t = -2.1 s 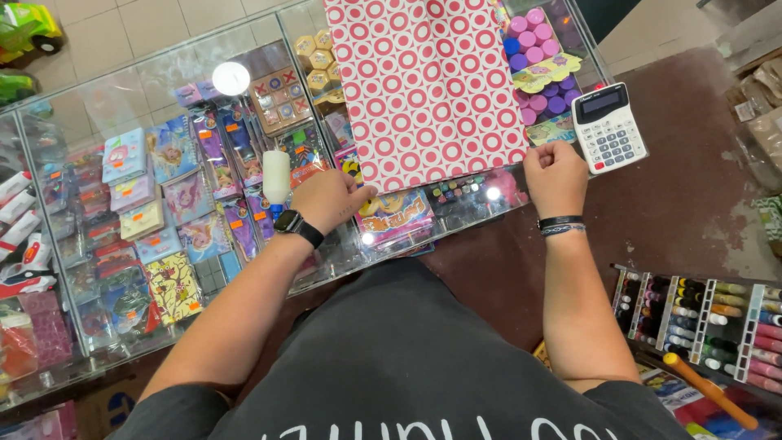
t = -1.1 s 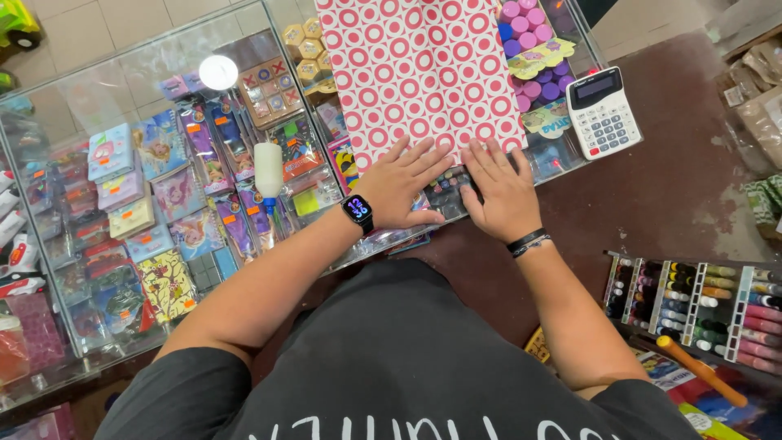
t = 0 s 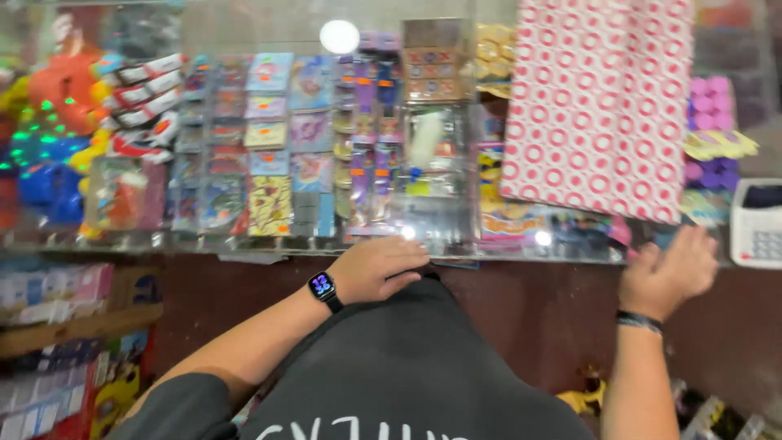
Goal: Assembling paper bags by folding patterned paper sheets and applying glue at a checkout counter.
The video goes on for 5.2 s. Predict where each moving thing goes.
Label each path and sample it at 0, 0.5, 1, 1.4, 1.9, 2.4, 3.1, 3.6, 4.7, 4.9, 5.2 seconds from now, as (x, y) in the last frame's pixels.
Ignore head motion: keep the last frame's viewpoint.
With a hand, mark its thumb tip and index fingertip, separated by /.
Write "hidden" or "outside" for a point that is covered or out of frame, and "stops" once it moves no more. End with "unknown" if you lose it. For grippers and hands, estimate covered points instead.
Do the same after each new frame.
red circle-patterned paper sheet: hidden outside outside outside outside outside (139, 129) (158, 118) (164, 127) stops
white glue bottle with blue cap: (425, 141) (425, 141) (425, 141) (425, 141) (425, 141) (425, 141) (436, 138) (340, 38) (317, 36) (323, 53) (330, 81)
left hand: (416, 274)/(427, 259) (123, 153)/(127, 147) outside outside outside (173, 103)/(174, 83) (300, 148)/(316, 119) (312, 119)/(309, 69) (312, 116)/(295, 81) stops

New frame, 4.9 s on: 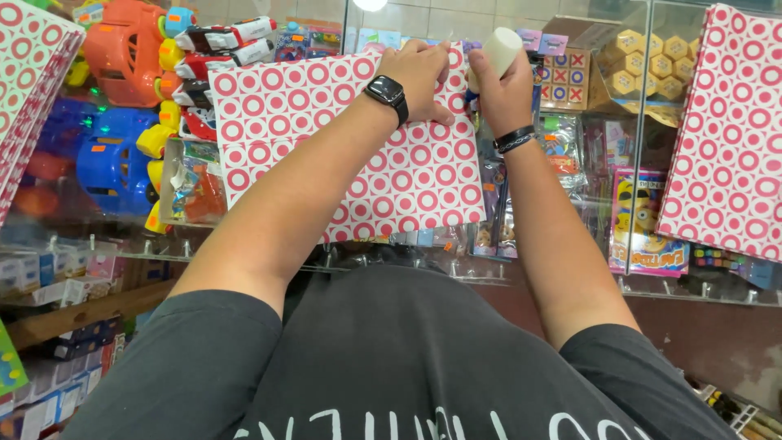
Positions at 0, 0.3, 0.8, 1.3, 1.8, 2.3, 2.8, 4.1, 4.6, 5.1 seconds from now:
red circle-patterned paper sheet: (348, 147) (348, 144) (348, 141) (349, 139) (330, 162) (284, 210) (292, 255) (320, 225) (306, 225) (297, 222)
white glue bottle with blue cap: (495, 59) (500, 94) (508, 152) (531, 173) (591, 157) stops
left hand: (453, 123)/(438, 84) (452, 123)/(438, 84) (456, 119)/(442, 78) (452, 113)/(440, 80) (387, 107)/(393, 77) (301, 151)/(286, 106) (262, 245)/(242, 192) (223, 207)/(219, 167) (216, 206)/(219, 166) (201, 174)/(213, 162)
right hand: (473, 53)/(486, 52) (478, 87)/(491, 82) (486, 147)/(497, 144) (531, 162)/(524, 163) (573, 166)/(614, 159) (316, 309)/(325, 317) (331, 313)/(340, 311) (377, 229)/(391, 184) (296, 208)/(299, 145) (309, 199)/(289, 167)

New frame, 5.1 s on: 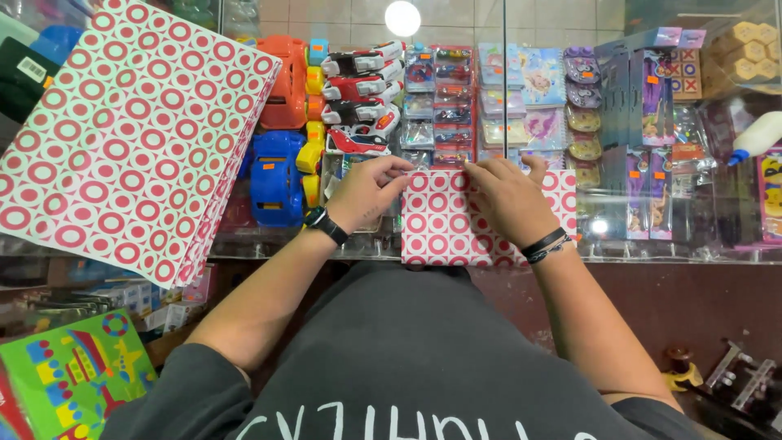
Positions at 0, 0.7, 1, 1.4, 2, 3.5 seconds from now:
left hand: (406, 180)/(412, 169) (402, 190)/(404, 190) (403, 192)/(401, 190) (407, 199)/(411, 195) (411, 202)/(407, 195) (452, 206)/(426, 199)
right hand: (481, 199)/(468, 170) (476, 200)/(467, 181) (472, 200)/(467, 181) (471, 200)/(460, 183) (483, 194)/(482, 170) (492, 198)/(496, 164)

